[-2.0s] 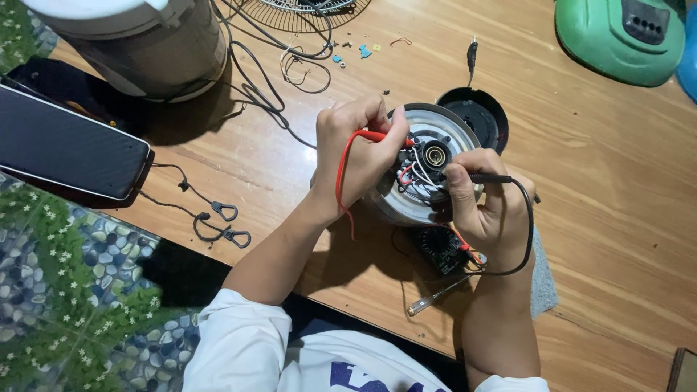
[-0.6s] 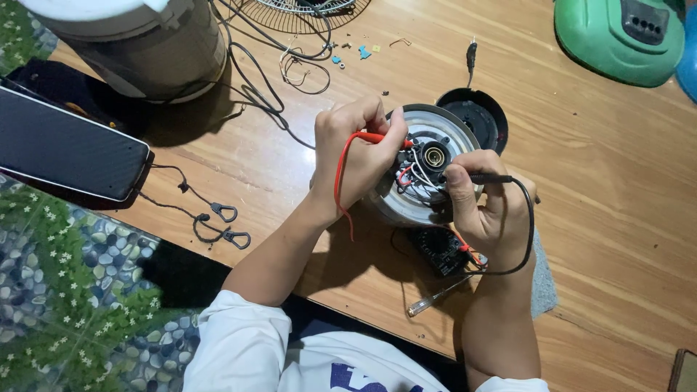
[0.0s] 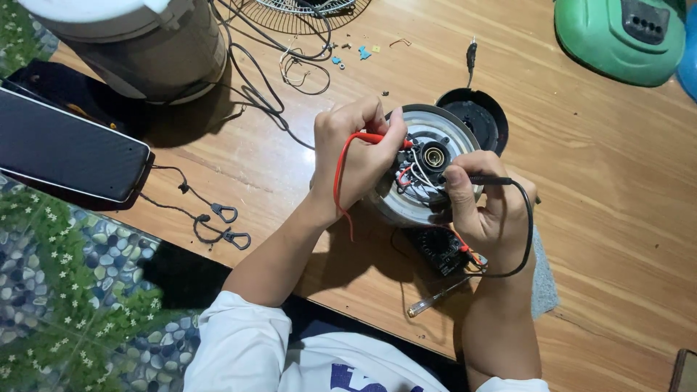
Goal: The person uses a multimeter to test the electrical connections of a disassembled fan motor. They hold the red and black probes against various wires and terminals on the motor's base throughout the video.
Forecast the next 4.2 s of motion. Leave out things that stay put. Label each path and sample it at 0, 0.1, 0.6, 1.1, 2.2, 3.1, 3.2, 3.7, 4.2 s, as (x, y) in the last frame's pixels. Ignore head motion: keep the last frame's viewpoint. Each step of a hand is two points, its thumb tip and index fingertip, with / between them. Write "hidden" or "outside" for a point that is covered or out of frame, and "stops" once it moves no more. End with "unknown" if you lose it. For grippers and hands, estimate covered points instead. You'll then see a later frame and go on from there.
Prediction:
right hand: (456, 168)/(450, 175) (459, 167)/(451, 175) (455, 168)/(449, 176) (455, 167)/(449, 177) (454, 169)/(450, 175) (436, 169)/(438, 171) (437, 167)/(435, 173) (443, 167)/(439, 174) (443, 168)/(439, 175)

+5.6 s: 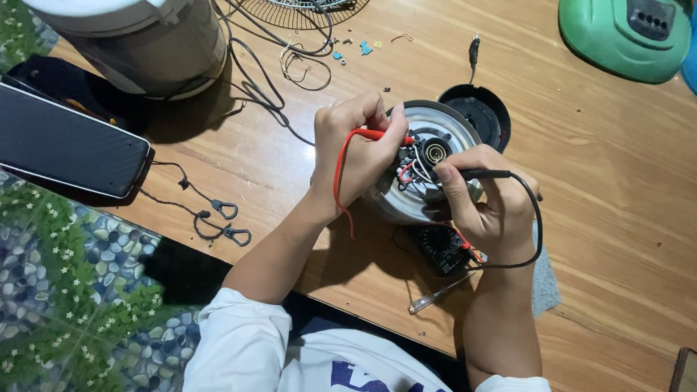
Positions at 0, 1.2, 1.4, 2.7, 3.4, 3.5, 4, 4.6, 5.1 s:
left hand: (397, 108)/(385, 138) (393, 106)/(382, 140) (393, 107)/(382, 140) (396, 111)/(381, 141) (398, 108)/(383, 141) (397, 107)/(381, 140) (397, 110)/(382, 142) (385, 118)/(373, 148) (380, 115)/(372, 149)

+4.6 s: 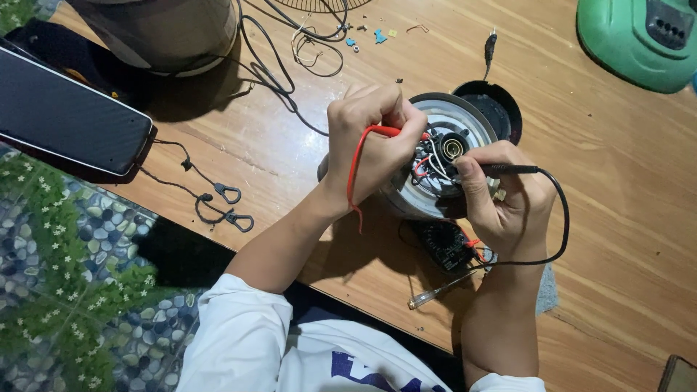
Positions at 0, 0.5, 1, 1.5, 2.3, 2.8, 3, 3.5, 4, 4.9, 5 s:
red multimeter probe: (397, 132) (395, 131) (391, 131) (396, 138) (387, 147) (388, 146) (380, 143) (372, 121) (374, 124) (370, 123) (367, 122)
black multimeter probe: (500, 169) (499, 169) (499, 169) (498, 169) (498, 168) (498, 168) (499, 168) (481, 174) (470, 173) stops
left hand: (407, 107)/(393, 137) (402, 103)/(392, 137) (403, 102)/(389, 139) (407, 108)/(394, 143) (401, 117)/(385, 153) (400, 119)/(387, 149) (396, 116)/(381, 148) (384, 94)/(359, 124) (389, 93)/(365, 127) (392, 93)/(358, 129) (388, 90)/(355, 128)
right hand: (464, 158)/(458, 161) (464, 157)/(458, 163) (464, 158)/(458, 162) (464, 157)/(458, 162) (464, 156)/(457, 161) (463, 158)/(459, 161) (465, 157)/(457, 163) (446, 158)/(443, 158) stops

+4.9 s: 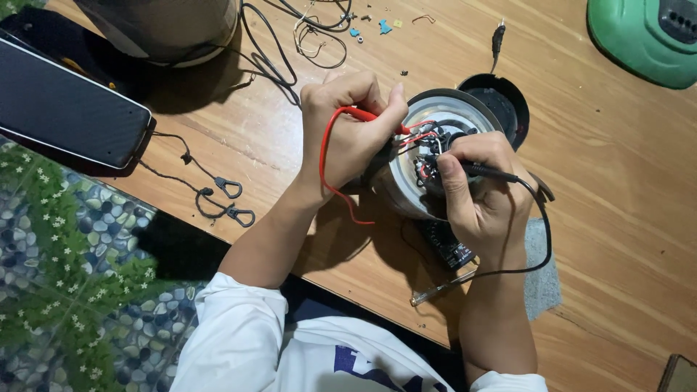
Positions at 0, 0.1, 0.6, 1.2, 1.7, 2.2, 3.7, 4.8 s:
left hand: (400, 87)/(364, 125) (397, 84)/(361, 124) (398, 92)/(363, 129) (385, 95)/(359, 127) (384, 98)/(358, 126) (390, 89)/(367, 123) stops
right hand: (449, 155)/(452, 159) (451, 154)/(453, 159) (450, 154)/(451, 159) (451, 153)/(451, 156) (450, 154)/(447, 159) (449, 153)/(447, 159) (456, 155)/(455, 159) (430, 260)/(467, 218)

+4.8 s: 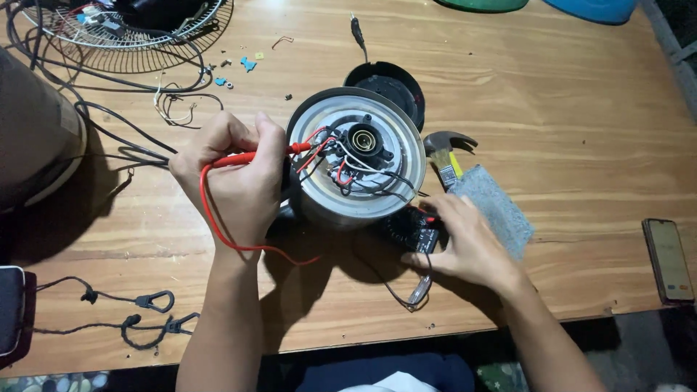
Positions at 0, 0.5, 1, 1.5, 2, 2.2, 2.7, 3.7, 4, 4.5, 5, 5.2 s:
black multimeter probe: hidden hidden hidden hidden hidden hidden hidden (453, 123) (412, 124) (404, 130) stops
black digital multimeter: (414, 230) (430, 234) (438, 232) (444, 230) (506, 177) (504, 159) (475, 154) hidden hidden (476, 158) stops
left hand: (261, 119)/(251, 168) (261, 121)/(251, 166) (259, 123)/(250, 167) (259, 118)/(252, 166) (258, 118)/(250, 165) (260, 118)/(249, 165) (260, 117)/(250, 164) (262, 118)/(249, 166) (262, 120)/(250, 165) (268, 119)/(269, 160) stops
right hand: (405, 260)/(417, 201) (443, 257)/(445, 190) (456, 256)/(460, 201) (463, 255)/(471, 203) (529, 216)/(550, 184) (507, 191)/(548, 171) (477, 189)/(519, 177) (416, 127)/(393, 134) (380, 128)/(366, 145) (370, 130)/(361, 143) stops

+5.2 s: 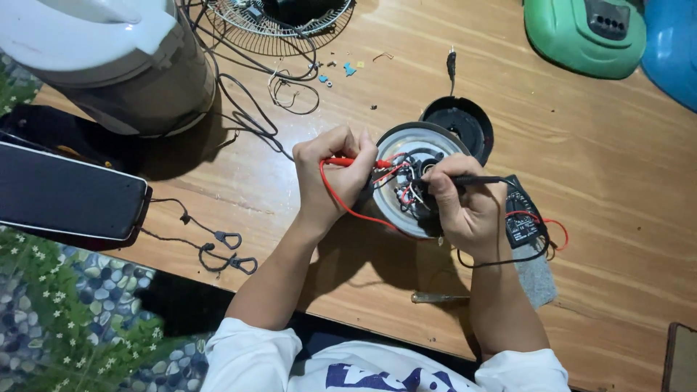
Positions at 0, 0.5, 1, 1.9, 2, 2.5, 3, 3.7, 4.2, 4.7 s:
black multimeter probe: (466, 180) (457, 185) (458, 185) (456, 185) (454, 187) (455, 187) stops
right hand: (438, 171)/(427, 177) (426, 178)/(421, 181) stops

